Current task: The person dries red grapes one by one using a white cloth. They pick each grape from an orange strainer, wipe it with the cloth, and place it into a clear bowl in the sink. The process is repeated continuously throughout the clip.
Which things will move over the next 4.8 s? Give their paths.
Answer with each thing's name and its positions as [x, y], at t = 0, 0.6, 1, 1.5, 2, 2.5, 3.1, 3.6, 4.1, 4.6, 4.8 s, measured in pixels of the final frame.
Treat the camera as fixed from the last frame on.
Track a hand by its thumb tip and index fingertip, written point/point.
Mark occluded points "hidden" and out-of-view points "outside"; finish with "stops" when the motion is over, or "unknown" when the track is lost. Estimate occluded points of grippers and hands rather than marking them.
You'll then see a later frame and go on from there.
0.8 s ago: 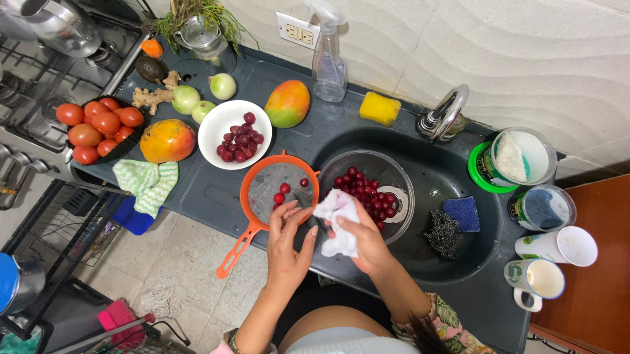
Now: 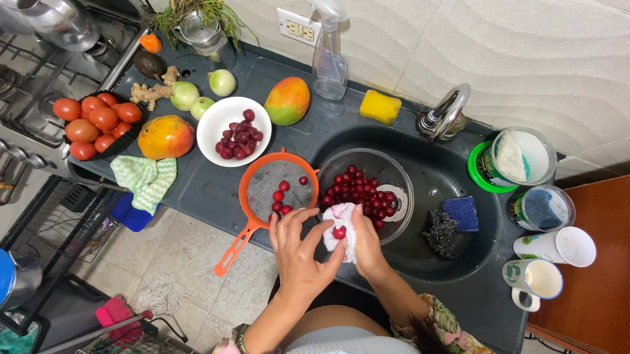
white cloth: [341, 228] [344, 223] [369, 210] [403, 201] [371, 206] [347, 203] [336, 211] [348, 217] [336, 221] [339, 226] [340, 226]
red grape: [340, 232] [338, 222] [344, 199] [349, 204] hidden hidden hidden hidden hidden hidden hidden
red grape: [285, 186] [285, 186] [285, 186] [285, 186] [285, 186] [286, 186] [316, 196] [347, 207] [330, 215] [335, 230] [334, 229]
left hand: [342, 239]/[333, 224] [345, 227]/[337, 211] [350, 207]/[344, 192] [348, 211]/[350, 199] [333, 206]/[333, 195] [289, 194]/[280, 187] [329, 220]/[327, 206] [332, 224]/[324, 204] [331, 229]/[329, 203] [341, 234]/[333, 215] [336, 234]/[331, 220]
right hand: [360, 206]/[337, 212] [351, 208]/[339, 206] [372, 198]/[370, 192] [413, 186]/[407, 187] [371, 196]/[373, 188] [364, 184]/[347, 181] [324, 214]/[326, 200] [359, 194]/[341, 196] [344, 206]/[325, 210] [348, 207]/[328, 220] [344, 208]/[330, 215]

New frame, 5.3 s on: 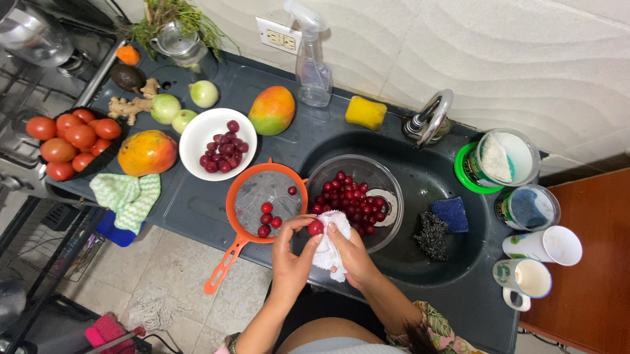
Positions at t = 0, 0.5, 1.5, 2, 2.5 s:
white cloth: [332, 242] [363, 220] [345, 222] [341, 213] [321, 233]
red grape: [315, 227] [332, 220] hidden hidden hidden
red grape: [267, 207] [267, 207] [267, 207] [284, 208] hidden
left hand: [319, 234]/[312, 223] [335, 230]/[335, 214] [273, 212]/[265, 200] [290, 217]/[286, 205] [312, 245]/[311, 207]
right hand: [329, 223]/[319, 236] [369, 205]/[361, 208] [350, 207]/[342, 202] [341, 219]/[344, 203] [310, 236]/[312, 210]

